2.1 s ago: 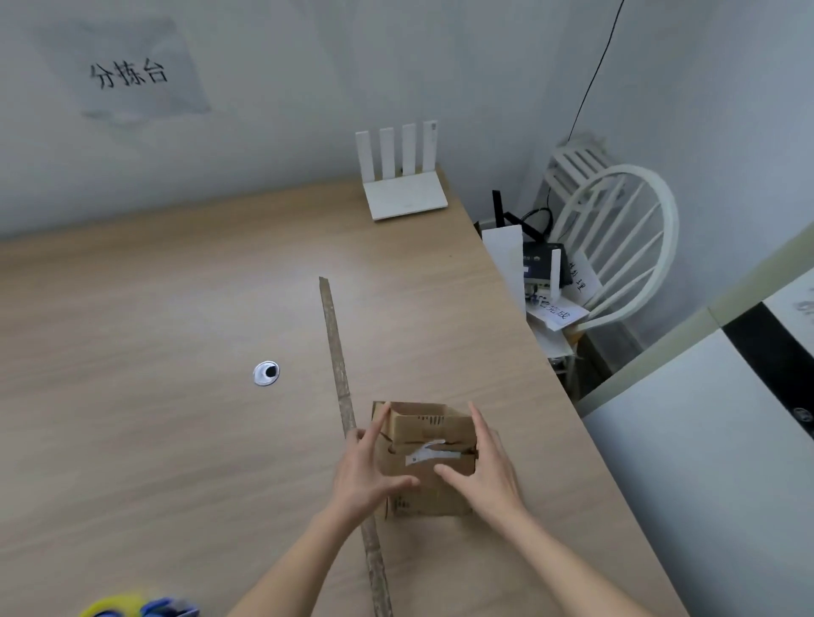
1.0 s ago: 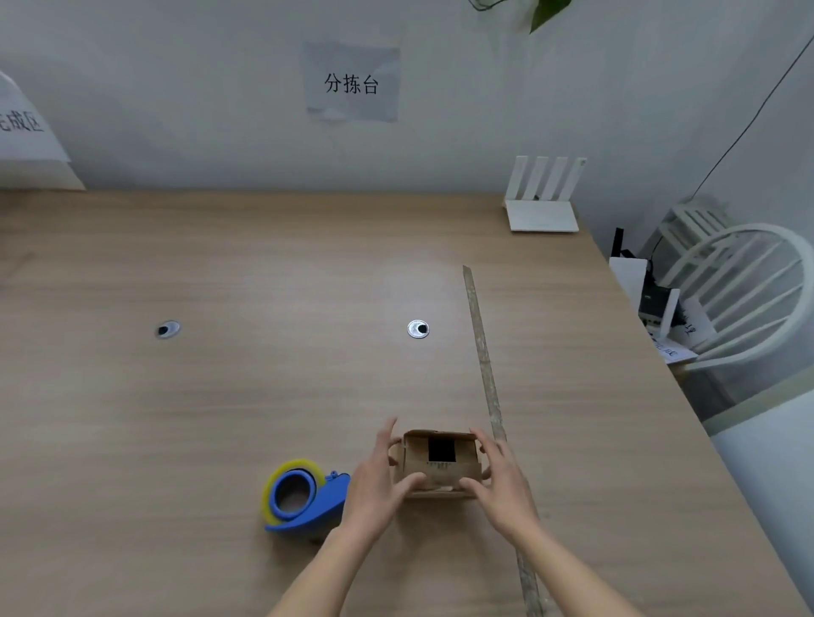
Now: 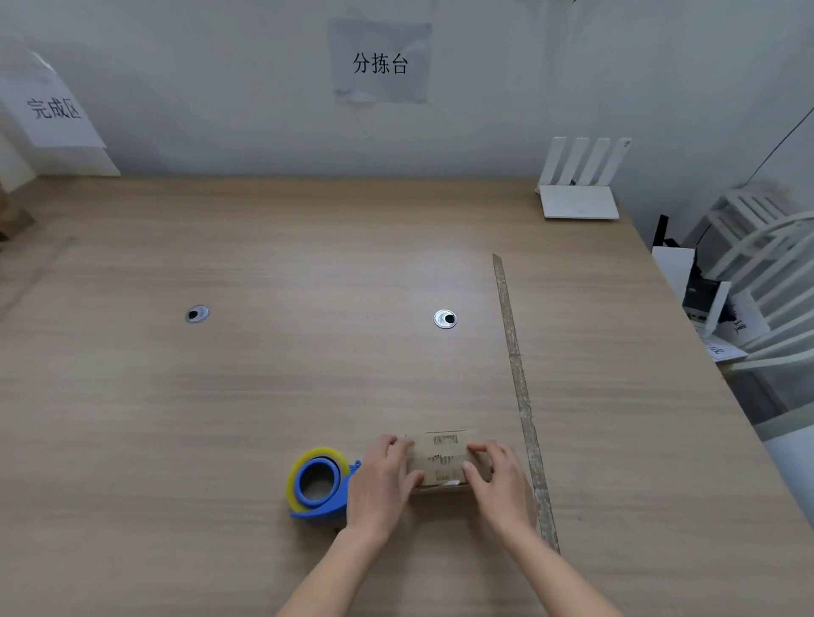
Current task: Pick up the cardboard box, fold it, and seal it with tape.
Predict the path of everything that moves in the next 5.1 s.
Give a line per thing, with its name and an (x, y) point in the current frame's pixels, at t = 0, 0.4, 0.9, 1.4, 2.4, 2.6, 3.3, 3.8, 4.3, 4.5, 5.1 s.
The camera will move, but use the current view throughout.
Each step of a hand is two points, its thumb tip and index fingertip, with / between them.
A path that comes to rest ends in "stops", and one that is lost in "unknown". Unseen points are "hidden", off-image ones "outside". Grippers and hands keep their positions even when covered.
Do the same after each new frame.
small cardboard box: (440, 461) (439, 462) (450, 469) (473, 485) (479, 493) (473, 487) (471, 480) (433, 462) (428, 457) (427, 456) (440, 462)
blue tape dispenser with yellow roll: (323, 485) (334, 481) (410, 460) (423, 466) (435, 469) (431, 471) (425, 468) (356, 440) (359, 436) (356, 438) (350, 471)
left hand: (423, 471)/(410, 443) (364, 497)/(347, 453) (434, 458)/(427, 426) (467, 457)/(449, 434) (482, 468)/(464, 429) (482, 472)/(467, 424) (479, 467)/(468, 428) (409, 430)/(389, 408) (398, 424)/(371, 412) (395, 425)/(370, 414) (383, 451)/(362, 444)
right hand: (464, 463)/(467, 449) (465, 462)/(468, 448) (461, 466)/(443, 449) (476, 454)/(451, 446) (488, 473)/(491, 471) (482, 480)/(481, 473) (472, 464)/(478, 471) (474, 468)/(481, 472) (462, 479)/(451, 434) (420, 481)/(442, 434) (465, 478)/(449, 432)

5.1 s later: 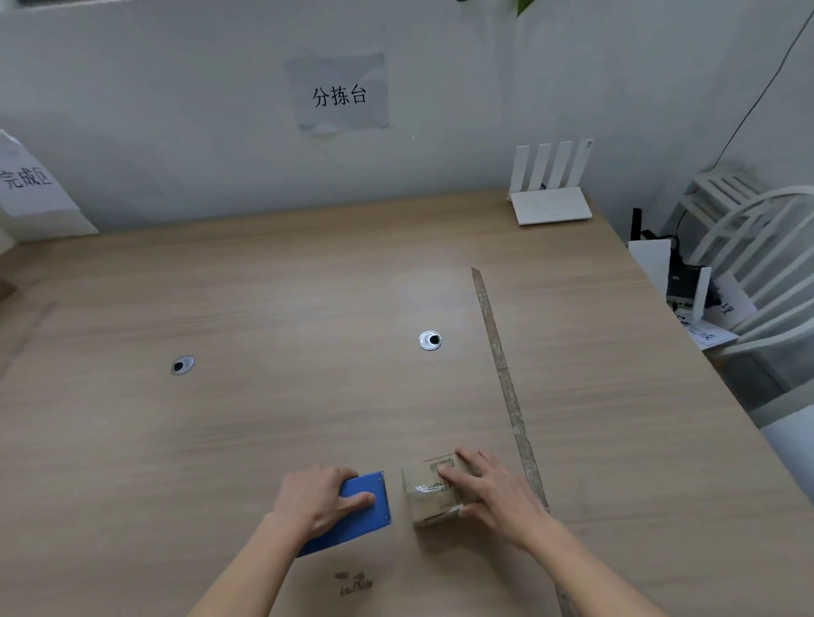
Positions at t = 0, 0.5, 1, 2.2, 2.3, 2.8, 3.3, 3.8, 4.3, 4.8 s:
blue tape dispenser with yellow roll: (347, 511) (363, 512) (341, 507) (359, 521) (362, 525) (364, 566) (366, 532) (386, 530) (389, 542) (392, 548)
left hand: (372, 493)/(353, 486) (388, 490)/(359, 495) (373, 507)/(358, 471) (370, 523)/(378, 470) (373, 529)/(380, 472) (378, 546)/(379, 494) (386, 509)/(380, 478) (406, 514)/(392, 493) (406, 525)/(395, 497) (405, 534)/(387, 516)
right hand: (460, 508)/(439, 462) (413, 492)/(444, 459) (398, 508)/(439, 448) (409, 485)/(407, 456) (407, 490)/(400, 466) (472, 519)/(468, 513) (500, 510)/(502, 499) (481, 512)/(505, 482) (425, 516)/(476, 448) (428, 529)/(471, 451)

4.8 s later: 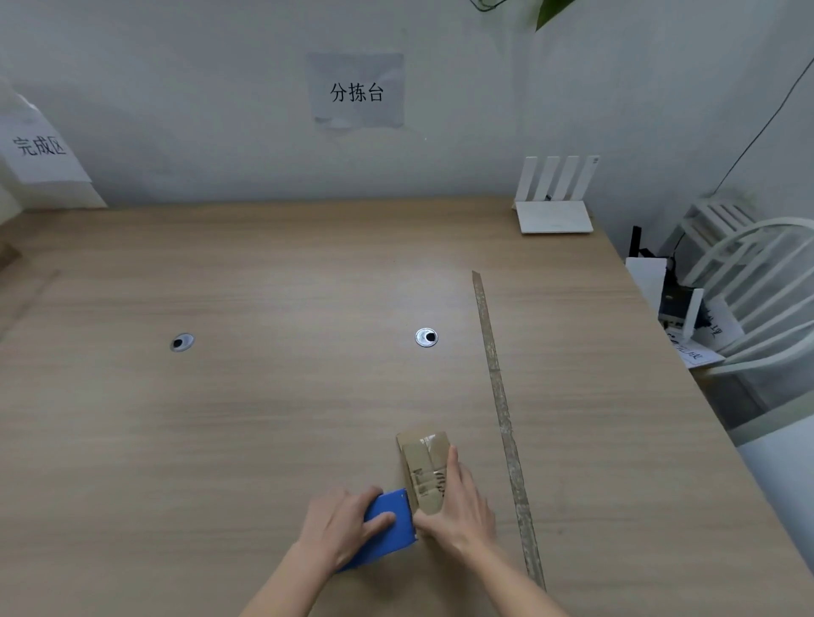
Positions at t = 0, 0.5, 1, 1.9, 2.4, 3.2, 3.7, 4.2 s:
small cardboard box: (426, 473) (426, 482) (445, 509) (446, 491) (447, 497) (447, 497) (447, 497) (450, 489)
blue tape dispenser with yellow roll: (376, 528) (343, 495) (316, 496) (331, 501) (351, 512) (355, 522) (370, 527) (390, 521)
left hand: (390, 516)/(373, 499) (361, 495)/(358, 458) (391, 513)/(404, 468) (368, 520)/(346, 465) (363, 526)/(370, 480) (390, 505)/(389, 468) (399, 513)/(390, 483) (416, 509)/(402, 486)
right hand: (412, 513)/(459, 443) (446, 528)/(441, 445) (481, 515)/(476, 474) (444, 499)/(449, 453) (390, 488)/(390, 453) (503, 514)/(506, 522) (490, 519)/(493, 525) (467, 484)/(497, 455)

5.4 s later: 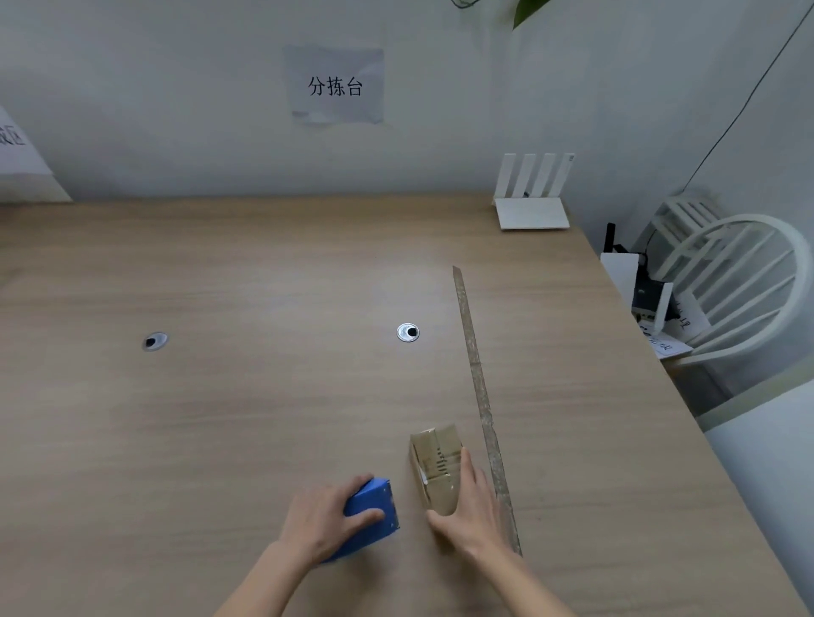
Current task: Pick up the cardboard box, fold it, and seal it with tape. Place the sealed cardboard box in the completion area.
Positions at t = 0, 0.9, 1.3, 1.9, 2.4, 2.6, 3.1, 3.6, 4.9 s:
small cardboard box: (439, 473) (447, 470) (454, 463) (455, 330) (310, 244) (138, 260) hidden hidden outside
blue tape dispenser with yellow roll: (360, 516) (336, 503) (336, 503) (336, 503) hidden hidden hidden hidden hidden
left hand: (380, 506)/(372, 469) (402, 474)/(387, 442) (434, 463)/(415, 408) (406, 325)/(396, 299) (232, 229)/(244, 193) (86, 239)/(81, 185) outside unknown
right hand: (424, 510)/(470, 443) (451, 509)/(484, 448) (464, 477)/(473, 465) (472, 360)/(514, 301) (393, 291)/(399, 182) (274, 311)/(258, 197) outside unknown

